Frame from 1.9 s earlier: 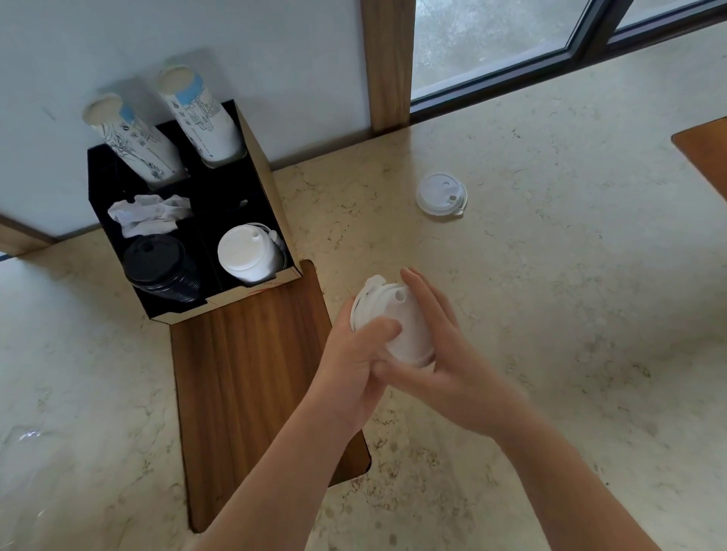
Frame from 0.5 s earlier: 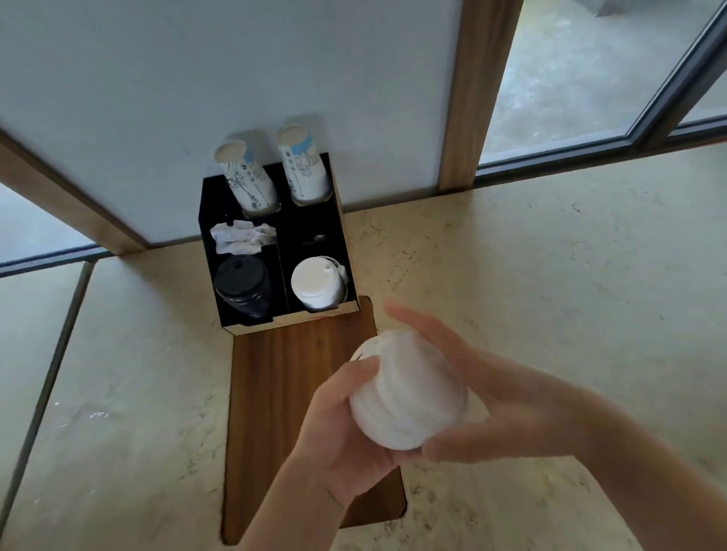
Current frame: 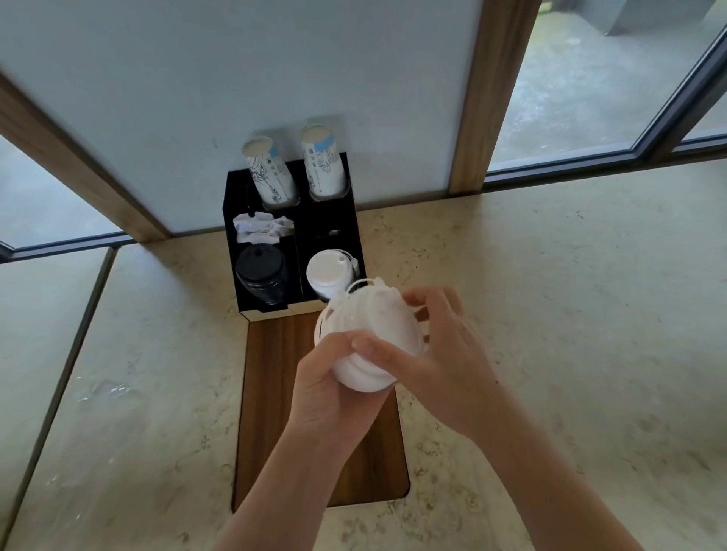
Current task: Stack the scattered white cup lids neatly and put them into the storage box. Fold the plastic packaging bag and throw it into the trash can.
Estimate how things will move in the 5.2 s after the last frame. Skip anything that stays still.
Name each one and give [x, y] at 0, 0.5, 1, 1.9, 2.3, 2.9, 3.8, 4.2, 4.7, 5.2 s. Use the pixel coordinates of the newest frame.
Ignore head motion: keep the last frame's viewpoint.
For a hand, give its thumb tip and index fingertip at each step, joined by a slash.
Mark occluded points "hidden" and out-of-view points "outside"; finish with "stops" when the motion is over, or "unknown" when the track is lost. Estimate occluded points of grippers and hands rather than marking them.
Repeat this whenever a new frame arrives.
stack of white cup lids: [368, 335] [353, 331] [350, 337] [338, 297] [330, 264] [336, 266] [337, 269] [338, 267] [332, 262] [332, 262]
left hand: [376, 337]/[387, 303] [334, 317]/[349, 278] [357, 332]/[356, 283] [313, 291]/[314, 285] [304, 241]/[310, 236] [331, 245]/[322, 246] [327, 283]/[325, 248] [328, 288]/[320, 224] [114, 452]/[115, 439] outside
right hand: [359, 348]/[395, 294] [368, 356]/[381, 289] [347, 383]/[361, 289] [338, 298]/[362, 271] [315, 287]/[320, 266] [312, 286]/[324, 270] [316, 296]/[326, 278] [321, 309]/[327, 289] [192, 420]/[199, 416] [85, 445]/[109, 452]

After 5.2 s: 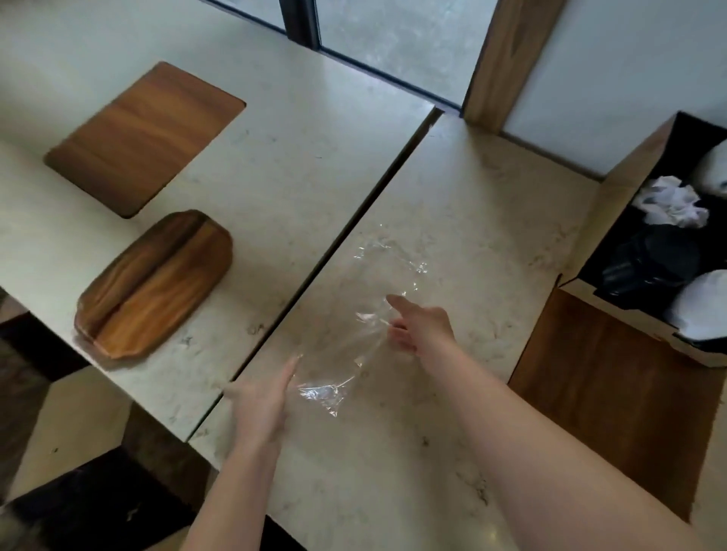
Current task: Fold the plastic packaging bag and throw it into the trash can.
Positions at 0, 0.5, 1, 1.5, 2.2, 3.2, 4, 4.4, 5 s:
clear plastic packaging bag: [361, 320] [430, 374] [526, 437] [587, 417] [555, 488] [531, 458] [548, 499] [544, 480] [571, 478]
left hand: [303, 358]/[269, 379] [364, 413]/[363, 413] [462, 427]/[442, 388] [501, 458]/[462, 421] [513, 412]/[520, 414] [528, 392]/[528, 399] [529, 425]/[547, 439] [558, 439]/[550, 388] [559, 464]/[553, 444]
right hand: [384, 299]/[393, 318] [466, 380]/[463, 382] [570, 434]/[566, 433] [572, 473]/[573, 472] [563, 458]/[579, 443] [562, 442]/[559, 448] [610, 455]/[602, 452] [579, 478]/[568, 468] [611, 506]/[596, 514]

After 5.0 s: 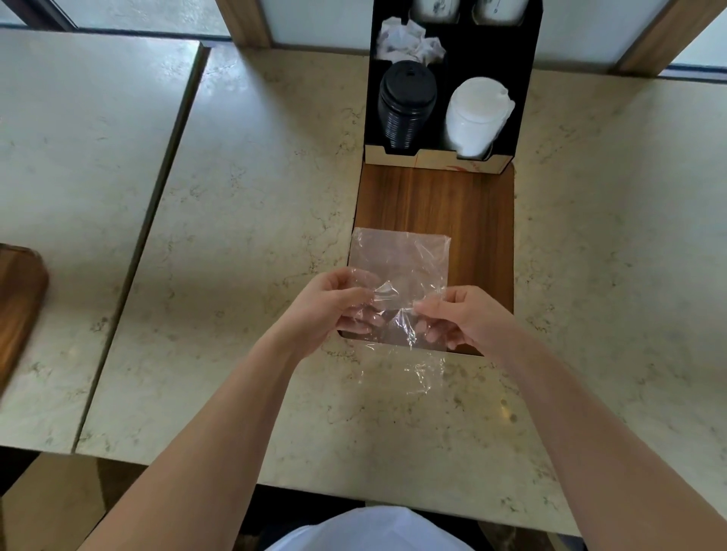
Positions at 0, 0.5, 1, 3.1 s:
clear plastic packaging bag: [398, 304] [406, 314] [416, 313] [585, 517]
left hand: [376, 297]/[377, 286] [365, 304]/[381, 295] [396, 304]/[390, 284] [586, 491]/[578, 492]
right hand: [412, 305]/[413, 319] [437, 304]/[427, 292] [454, 286]/[439, 273] [594, 541]/[586, 539]

